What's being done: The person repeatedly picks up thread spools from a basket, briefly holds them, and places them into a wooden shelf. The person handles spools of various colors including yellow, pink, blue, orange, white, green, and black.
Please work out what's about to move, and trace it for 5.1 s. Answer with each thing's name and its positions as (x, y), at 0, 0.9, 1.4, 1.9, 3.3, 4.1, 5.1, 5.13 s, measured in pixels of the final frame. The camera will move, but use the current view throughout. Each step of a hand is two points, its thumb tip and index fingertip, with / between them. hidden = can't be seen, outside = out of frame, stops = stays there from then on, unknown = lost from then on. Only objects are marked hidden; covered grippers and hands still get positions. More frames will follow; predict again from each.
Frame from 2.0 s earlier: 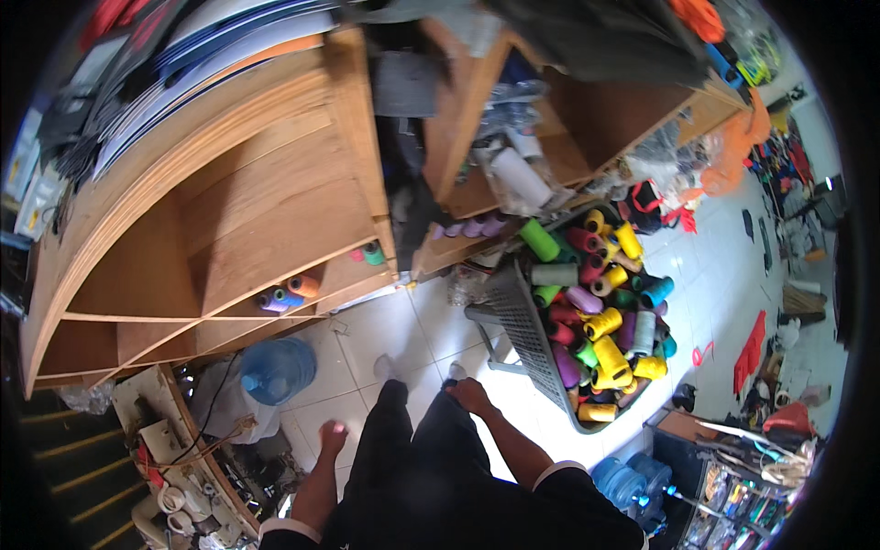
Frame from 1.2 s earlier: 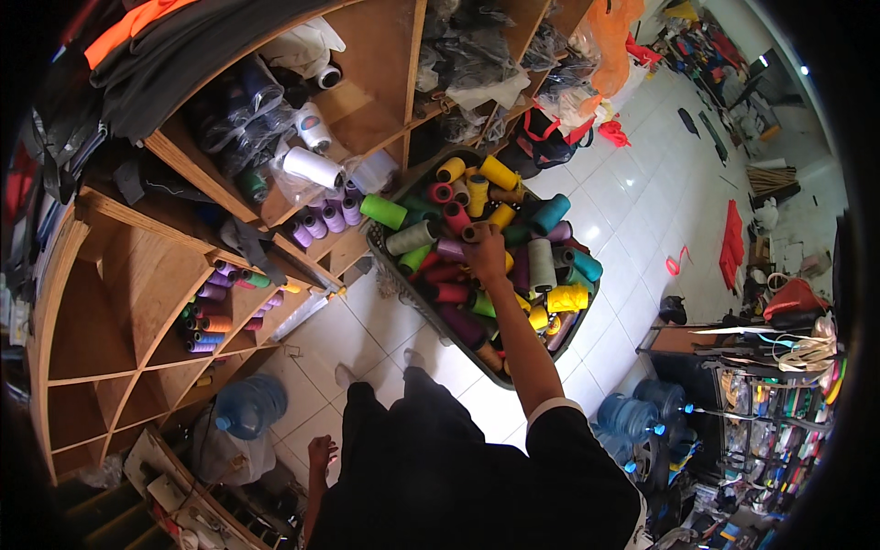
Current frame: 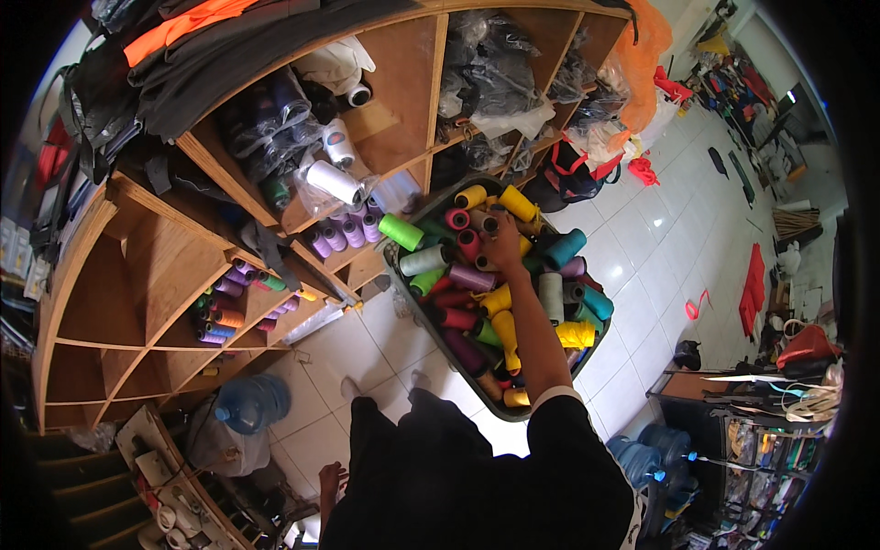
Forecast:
light grey thread spool: (485, 223) (386, 360) (305, 355) (288, 350) (303, 383) (337, 362) (328, 368) (328, 368)
left hand: (337, 461)/(338, 464) (348, 381)/(373, 349) (336, 388)/(312, 345) (288, 383)/(297, 340) (269, 395)/(315, 362) (359, 394)/(312, 355) (357, 390)/(303, 366) (358, 390)/(305, 366)
right hand: (487, 233)/(491, 213) (409, 349)/(399, 292) (368, 395)/(365, 374) (463, 293)/(466, 294) (470, 293)/(470, 274) (371, 384)/(375, 373) (359, 375)/(358, 359) (357, 376)/(357, 360)

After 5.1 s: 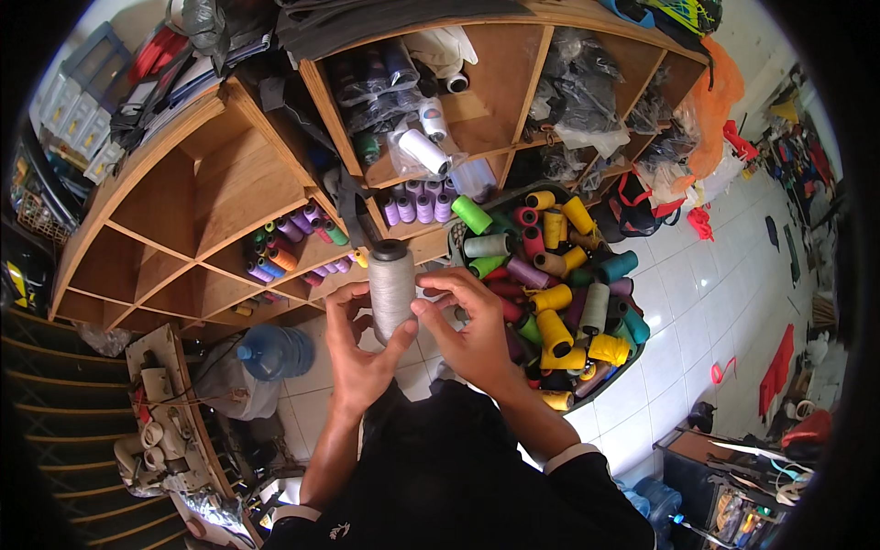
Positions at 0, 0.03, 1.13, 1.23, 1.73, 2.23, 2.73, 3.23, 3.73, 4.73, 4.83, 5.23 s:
light grey thread spool: (392, 291) (392, 291) (374, 291) (375, 289) (362, 294) (343, 294) (310, 299) (288, 267) (302, 242) hidden hidden hidden
left hand: (411, 322)/(367, 286) (412, 322)/(369, 286) (378, 316)/(371, 274) (373, 314)/(371, 274) (346, 305)/(374, 271) (352, 308)/(351, 275) (359, 323)/(335, 298) (323, 285)/(308, 274) (327, 254)/(313, 248) (320, 250)/(320, 247) stops
right hand: (421, 302)/(425, 287) (420, 302)/(423, 288) (406, 318)/(414, 315) (405, 319)/(414, 317) (420, 328)/(420, 278) (388, 353)/(381, 309) (356, 328)/(356, 295) (334, 308)/(329, 283) (336, 288)/(328, 260) (325, 273)/(324, 253) stops

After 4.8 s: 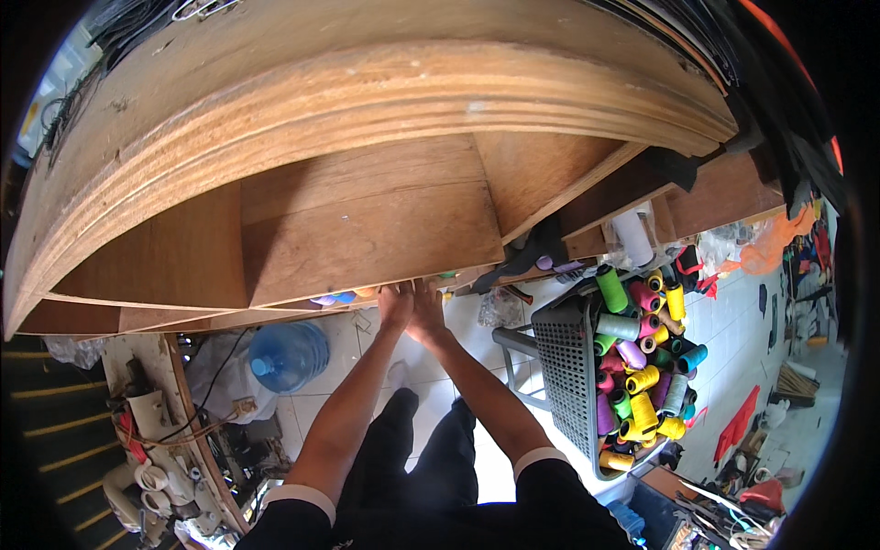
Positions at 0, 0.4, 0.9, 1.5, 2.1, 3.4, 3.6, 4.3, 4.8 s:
bright green thread spool: (612, 290) (612, 290) (612, 290) (612, 290) (612, 290) (612, 290) (599, 283) (687, 344) (695, 360)
left hand: (404, 278)/(402, 272) (405, 280)/(405, 274) (351, 435)/(343, 435) (407, 408)/(389, 430) (389, 451)/(383, 458) (399, 454)/(396, 459) (396, 455)/(393, 460) (400, 450)/(397, 455) (404, 453)/(401, 458)
right hand: (401, 306)/(405, 279) (401, 307)/(406, 277) (490, 408)/(496, 402) (626, 378)/(602, 391) (636, 327)/(650, 313) (620, 317)/(634, 297) (587, 295)/(601, 275) (648, 336)/(669, 327) (625, 339)/(644, 327)

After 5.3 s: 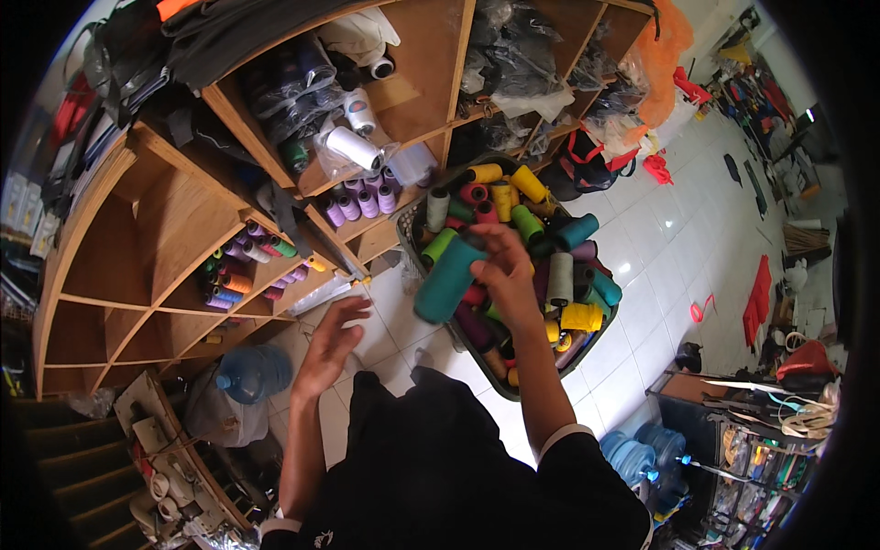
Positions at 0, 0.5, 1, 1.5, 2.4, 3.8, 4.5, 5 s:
teal thread spool: (448, 279) (353, 332) (328, 345) (335, 335) (322, 363) (269, 398) (265, 399) (233, 353)
left hand: (364, 331)/(364, 308) (353, 337)/(377, 301) (341, 351)/(361, 294) (345, 335)/(352, 292) (365, 337)/(347, 306) (375, 348)/(332, 318) (359, 375)/(337, 338) (309, 357)/(286, 336)
right hand: (469, 269)/(475, 229) (396, 334)/(397, 289) (370, 331)/(377, 298) (389, 309)/(394, 307) (384, 309)/(387, 302) (381, 340)/(384, 270) (369, 366)/(356, 330) (320, 362)/(299, 318)

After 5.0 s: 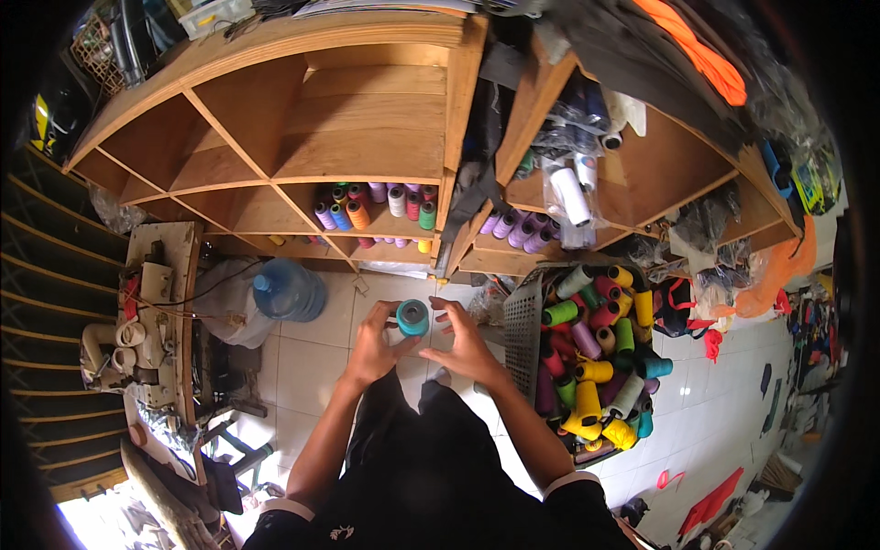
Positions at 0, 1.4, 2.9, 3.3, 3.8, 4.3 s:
teal thread spool: (413, 318) (376, 219) (377, 213) (380, 205) stops
left hand: (417, 340)/(407, 308) (370, 269)/(377, 238) (382, 257)/(378, 224) (344, 344)/(342, 338) (332, 394)/(330, 398) (344, 389)/(342, 389)
right hand: (423, 350)/(433, 301) (389, 263)/(385, 240) (384, 253)/(385, 226) (427, 311)/(427, 301) (563, 368)/(574, 359) (586, 330)/(605, 326)

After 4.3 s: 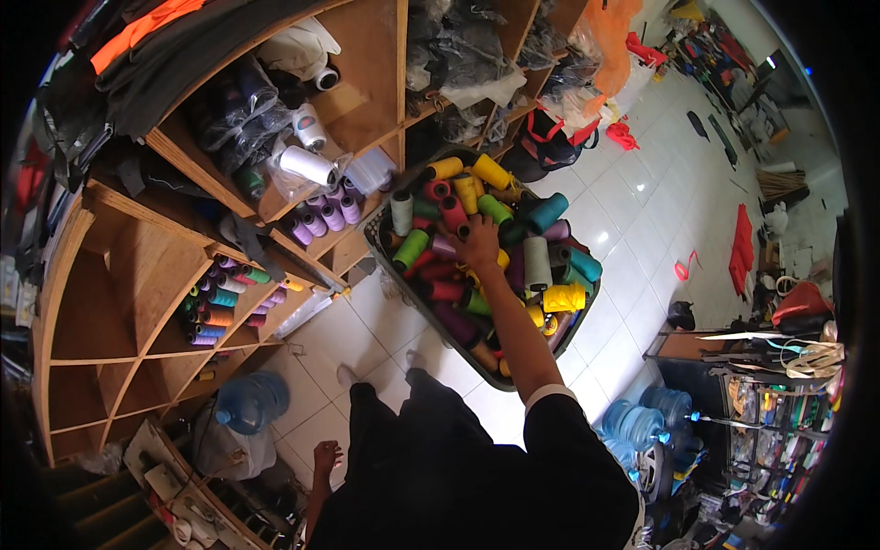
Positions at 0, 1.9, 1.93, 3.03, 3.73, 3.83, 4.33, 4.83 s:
grey-green thread spool: (536, 264) (489, 209) (485, 208) stops
yellow thread spool: (498, 302) (498, 302) (498, 302) (502, 242) stops
dark red thread spool: (444, 290) (444, 290) (444, 290) (444, 290) (425, 292) (421, 293) (400, 295) (355, 330)
left hand: (335, 441)/(335, 442) (332, 438)/(333, 439) (333, 440)/(334, 441) (339, 438)/(342, 440) (338, 434)/(342, 435) (338, 423)/(341, 424) (379, 337)/(380, 312) (364, 362)/(354, 324)
right hand: (458, 239)/(471, 221) (487, 231)/(507, 215) (482, 226)/(501, 211) (487, 262)/(510, 242) (418, 273)/(424, 264) (429, 261)/(434, 257) (425, 316)/(428, 294) (384, 331)/(372, 298)

